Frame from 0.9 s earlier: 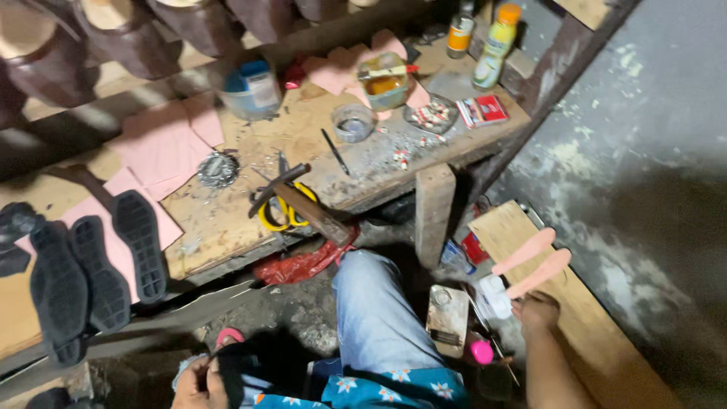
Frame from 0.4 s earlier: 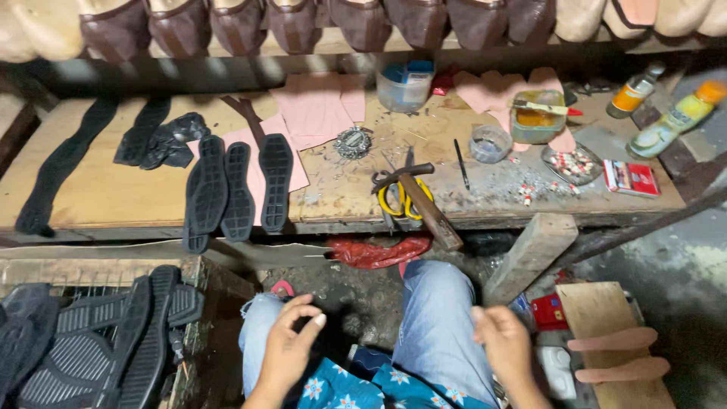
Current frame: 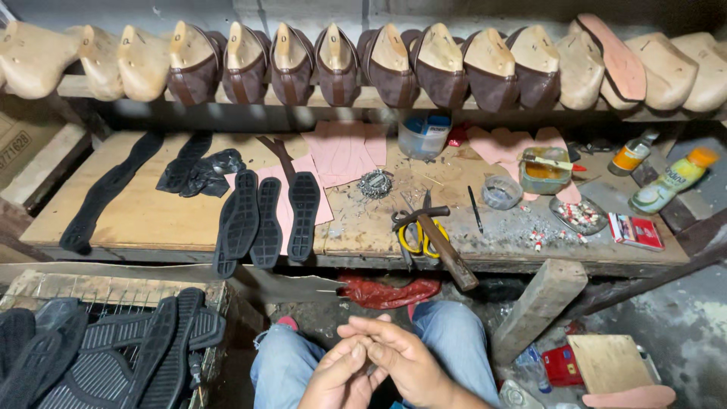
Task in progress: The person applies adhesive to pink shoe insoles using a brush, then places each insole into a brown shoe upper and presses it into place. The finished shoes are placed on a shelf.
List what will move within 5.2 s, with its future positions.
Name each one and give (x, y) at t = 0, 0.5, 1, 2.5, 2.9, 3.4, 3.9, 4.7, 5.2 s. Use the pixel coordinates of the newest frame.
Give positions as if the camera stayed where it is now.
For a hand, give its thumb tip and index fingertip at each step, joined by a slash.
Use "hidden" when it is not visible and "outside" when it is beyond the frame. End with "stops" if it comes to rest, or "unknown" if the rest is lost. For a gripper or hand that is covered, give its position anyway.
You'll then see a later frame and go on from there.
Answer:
left hand: (360, 345)/(378, 332) (369, 339)/(389, 323) (388, 323)/(377, 293) (395, 356)/(391, 341) (377, 396)/(379, 361) outside/(371, 361) (308, 347)/(301, 357) (312, 325)/(298, 347) (310, 317)/(292, 344)
right hand: (372, 346)/(355, 329) (375, 337)/(363, 336) (394, 313)/(372, 325) (373, 361)/(370, 370) (368, 366)/(369, 376) (364, 364)/(362, 374) (324, 267)/(316, 249) (380, 128)/(373, 120) unknown

